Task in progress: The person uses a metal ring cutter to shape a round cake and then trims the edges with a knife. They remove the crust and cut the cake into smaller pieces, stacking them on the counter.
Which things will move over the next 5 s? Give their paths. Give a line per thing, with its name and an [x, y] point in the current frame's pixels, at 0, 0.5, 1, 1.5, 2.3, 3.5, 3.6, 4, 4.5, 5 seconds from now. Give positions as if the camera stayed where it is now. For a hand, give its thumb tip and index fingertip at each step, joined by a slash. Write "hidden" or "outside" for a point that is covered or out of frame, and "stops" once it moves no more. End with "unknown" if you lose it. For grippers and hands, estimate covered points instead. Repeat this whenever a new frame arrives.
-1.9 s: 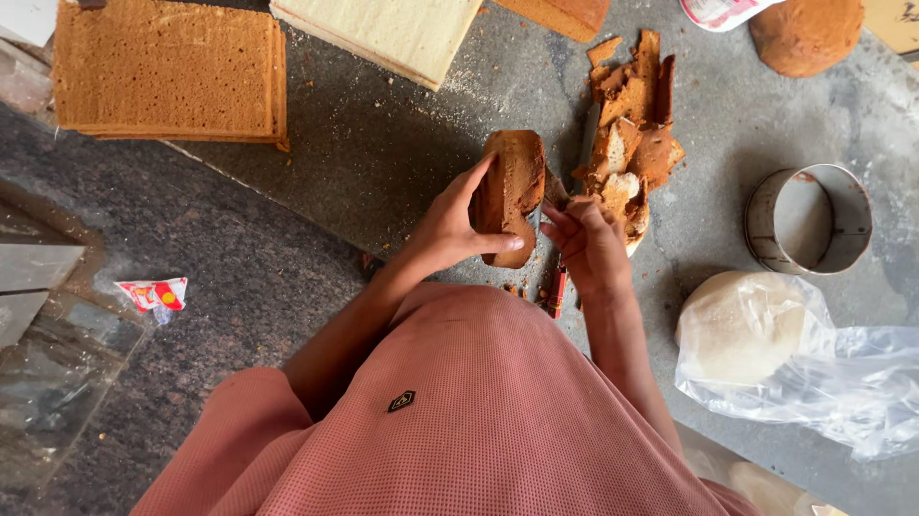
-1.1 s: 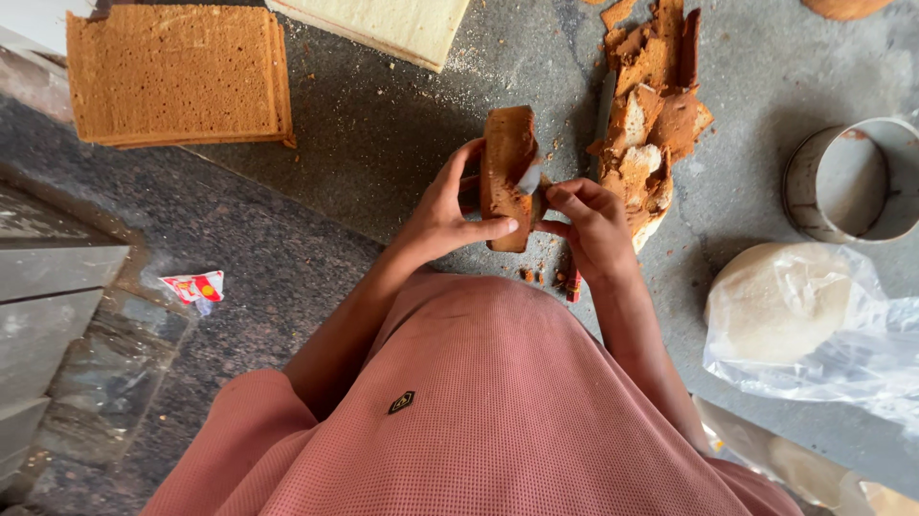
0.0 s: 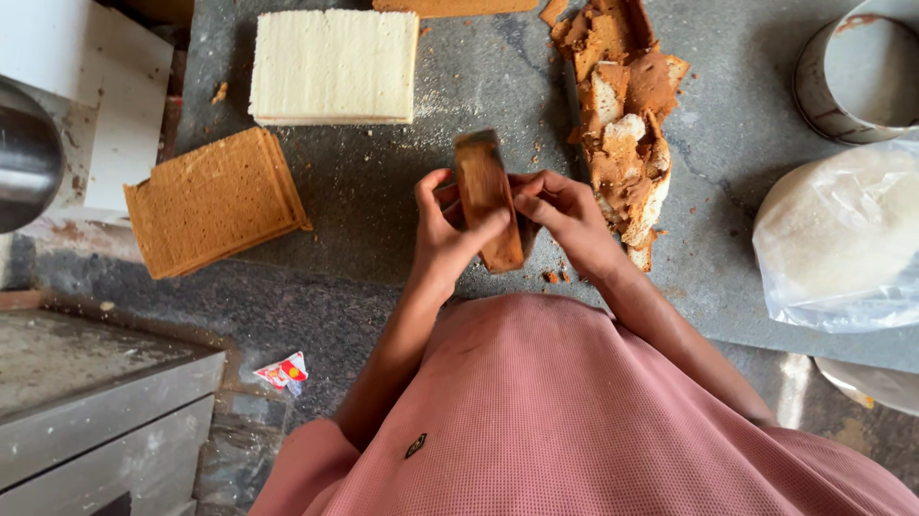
round brown cake: [488, 201] [457, 187] [462, 192] [448, 207] [440, 231] [457, 211] stops
dark baking paper liner: [523, 208] [470, 165] [477, 171] [464, 186] [459, 218] [478, 190] [477, 188] [495, 205] [510, 199] [491, 184]
left hand: [500, 215]/[447, 173] [480, 219]/[414, 158] [492, 238]/[434, 164] [481, 253]/[427, 180] [469, 268]/[411, 197] [489, 261]/[433, 181] [486, 263]/[437, 184] [476, 262]/[425, 185] [476, 263]/[426, 185] [470, 259]/[416, 188]
right hand: [522, 201]/[517, 201] [483, 191]/[485, 173] [483, 200]/[480, 200] [467, 216]/[476, 213] [459, 237]/[459, 224] [476, 200]/[482, 189] [478, 201]/[482, 195] [490, 187]/[495, 185] [522, 176]/[518, 181] [495, 196]/[497, 198]

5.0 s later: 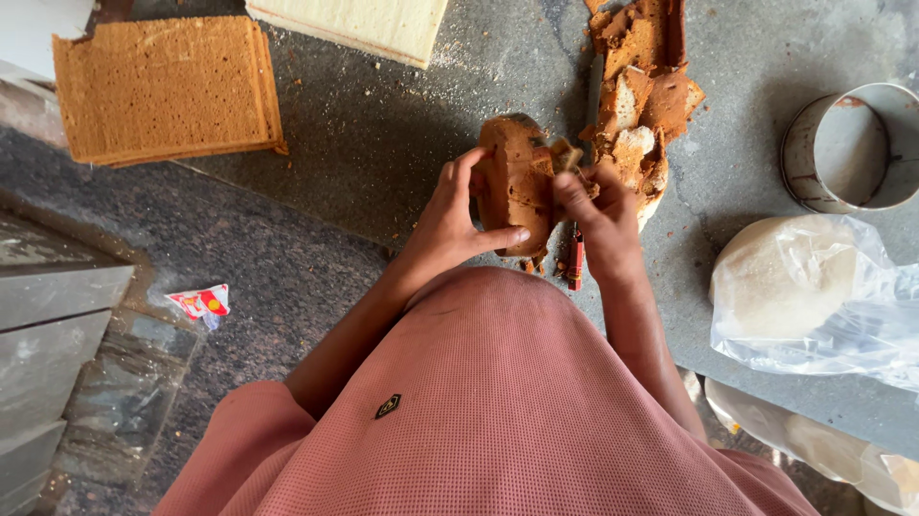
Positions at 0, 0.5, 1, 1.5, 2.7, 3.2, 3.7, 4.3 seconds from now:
round brown cake: [517, 183] [490, 176] [453, 159] [459, 171] [447, 178] [440, 190] [444, 190] [402, 199]
dark baking paper liner: [566, 165] [532, 183] [519, 176] [511, 152] [515, 146] [493, 161] [524, 167] [633, 109]
left hand: [522, 237]/[480, 148] [485, 212]/[451, 151] [446, 170]/[425, 132] [443, 176]/[424, 139] [391, 156]/[434, 158] [377, 163]/[414, 163] [386, 187]/[401, 109] [342, 179]/[381, 110]
right hand: [569, 179]/[565, 181] [560, 175]/[554, 188] [587, 141]/[567, 150] [556, 177]/[546, 168] [552, 212]/[552, 192] [536, 232]/[528, 219] [596, 162]/[607, 155] [743, 110]/[744, 104]

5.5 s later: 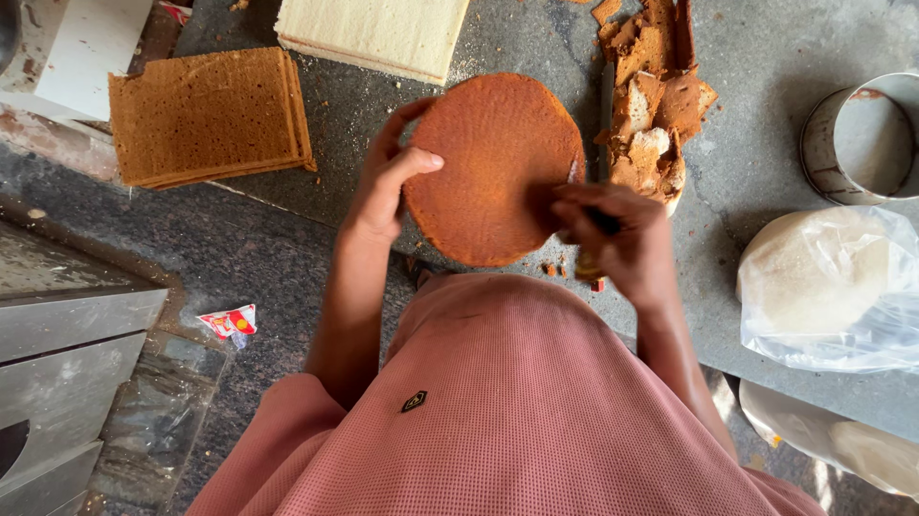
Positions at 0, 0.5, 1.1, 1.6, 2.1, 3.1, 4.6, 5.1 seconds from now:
round brown cake: [494, 169] [492, 186] [495, 193] [499, 193] [501, 192] [500, 190] [489, 191] [485, 193]
dark baking paper liner: [592, 241] [568, 243] [542, 245] [548, 253] [546, 244] [551, 245] [542, 272] [538, 279]
left hand: [434, 163]/[437, 105] [447, 177]/[444, 129] [460, 184]/[450, 136] [470, 180]/[459, 137] [468, 178]/[457, 141] [467, 175]/[454, 138] [444, 186]/[432, 139] [441, 186]/[431, 139]
right hand: [563, 211]/[564, 192] [516, 229]/[506, 204] [520, 233]/[516, 215] [523, 229]/[522, 204] [519, 233]/[521, 206] [526, 233]/[524, 206] [507, 257]/[509, 206] [504, 254]/[504, 208]

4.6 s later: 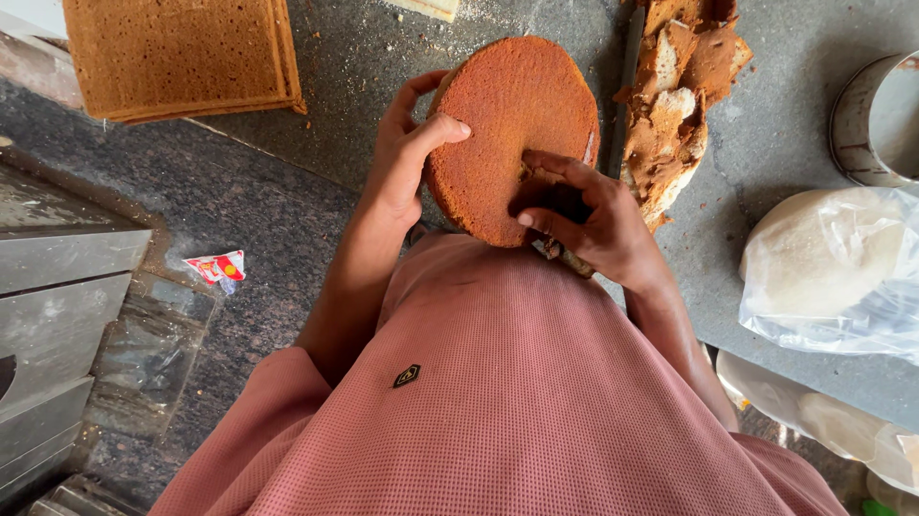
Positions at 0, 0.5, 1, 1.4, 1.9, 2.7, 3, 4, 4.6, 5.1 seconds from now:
round brown cake: [513, 140] [508, 142] [510, 145] [513, 145] [511, 146] [474, 141] [454, 134] stops
dark baking paper liner: [563, 236] [558, 244] [562, 247] [564, 247] [561, 248] [582, 228] [576, 234] [585, 262] [591, 272] [585, 276]
small cake fragment: hidden hidden hidden [523, 178] [522, 183] [586, 176] [573, 181] [578, 214] [580, 224] [559, 221]
left hand: [459, 132]/[448, 75] [457, 132]/[447, 74] [458, 135]/[448, 78] [462, 137]/[450, 78] [460, 136]/[450, 77] [438, 128]/[421, 102] [477, 162]/[474, 110] [556, 206]/[575, 188] [567, 233]/[582, 195] [549, 232]/[563, 208]
right hand: [526, 218]/[532, 160] [522, 214]/[526, 161] [521, 210]/[521, 171] [523, 212]/[525, 193] [521, 210]/[534, 182] [601, 176]/[592, 178] [592, 181]/[583, 185] [597, 220]/[582, 212] [582, 239]/[586, 217] [567, 230]/[574, 218]

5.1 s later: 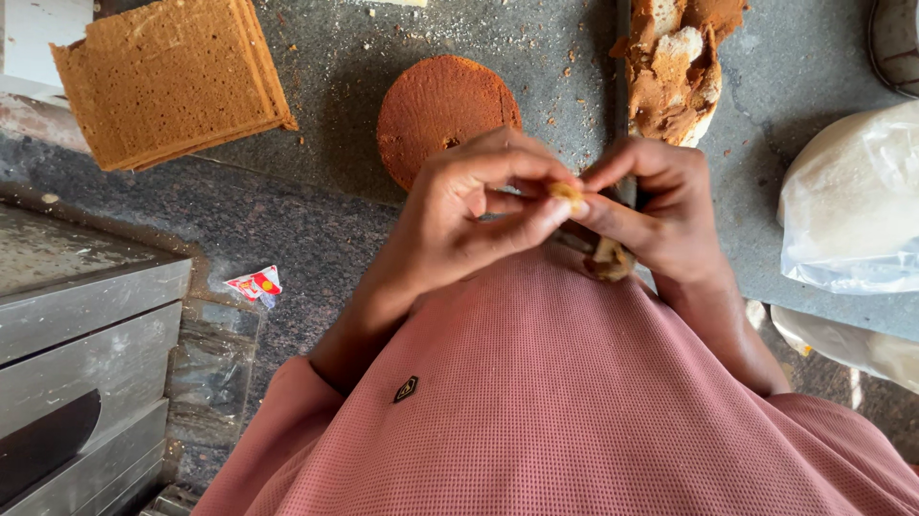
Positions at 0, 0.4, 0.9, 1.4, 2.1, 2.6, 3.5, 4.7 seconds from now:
round brown cake: [448, 122] [448, 122] [448, 122] [448, 122] [448, 122] [448, 122] [458, 125] [233, 149]
dark baking paper liner: [606, 254] [650, 187] [645, 176] [583, 154] [472, 82] [405, 105] hidden hidden
left hand: [558, 213]/[570, 184] [288, 200]/[270, 160] [473, 165]/[468, 163] [255, 214]/[207, 199] [448, 144]/[445, 136] [415, 104]/[413, 94] [421, 104]/[419, 107] [130, 179]/[155, 127]
right hand: [580, 206]/[587, 191] [637, 111]/[654, 129] [657, 108]/[673, 119] [616, 59]/[617, 73] outside [408, 172]/[413, 76] [607, 179]/[636, 148] [445, 151]/[448, 141]

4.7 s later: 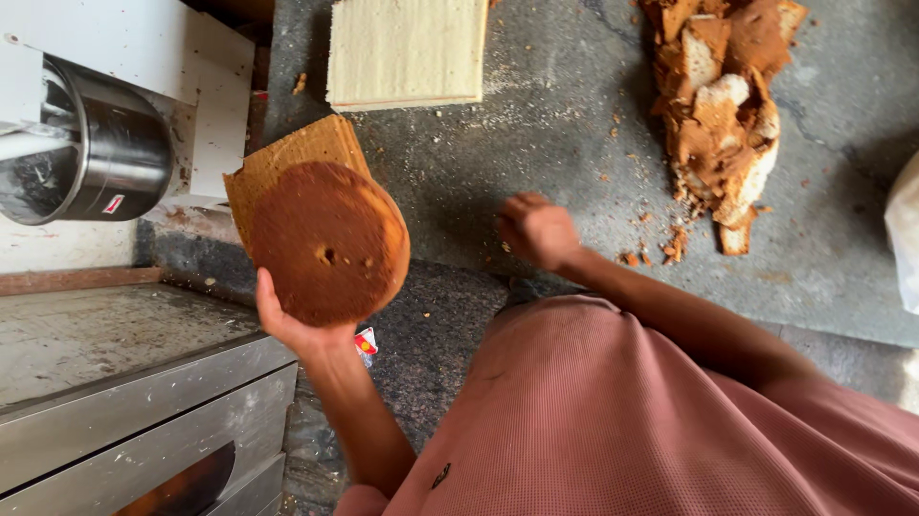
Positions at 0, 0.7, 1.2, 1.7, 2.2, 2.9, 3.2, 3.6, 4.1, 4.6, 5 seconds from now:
round brown cake: [329, 244] [345, 199] [399, 195] [426, 172] [579, 127] [597, 118] stops
long knife with red handle: hidden [577, 113] [512, 105] [574, 229] [720, 65] [668, 105] [690, 138] [690, 138] [681, 136] [692, 141] [691, 132]
pile of cake crust scraps: [718, 107] [718, 107] [718, 107] [718, 107] [752, 8] [759, 45] [754, 22] [771, 21] [776, 48] stops
left hand: [260, 274]/[278, 233] [282, 218]/[300, 190] [330, 209]/[346, 180] [362, 178]/[373, 155] [608, 197]/[598, 150] [615, 166]/[596, 96] [618, 164]/[597, 95] [620, 163]/[597, 99] [619, 167]/[598, 100] [650, 118]/[629, 60] [637, 123]/[620, 73]
right hand: [503, 222]/[505, 213] [589, 180]/[596, 181] [526, 147]/[536, 149] [644, 267]/[651, 262] [757, 138]/[767, 134] [683, 183]/[701, 176] [741, 124]/[804, 75] [834, 76]/[892, 28] [697, 201]/[720, 189] [707, 193]/[702, 212] [792, 149]/[789, 140]

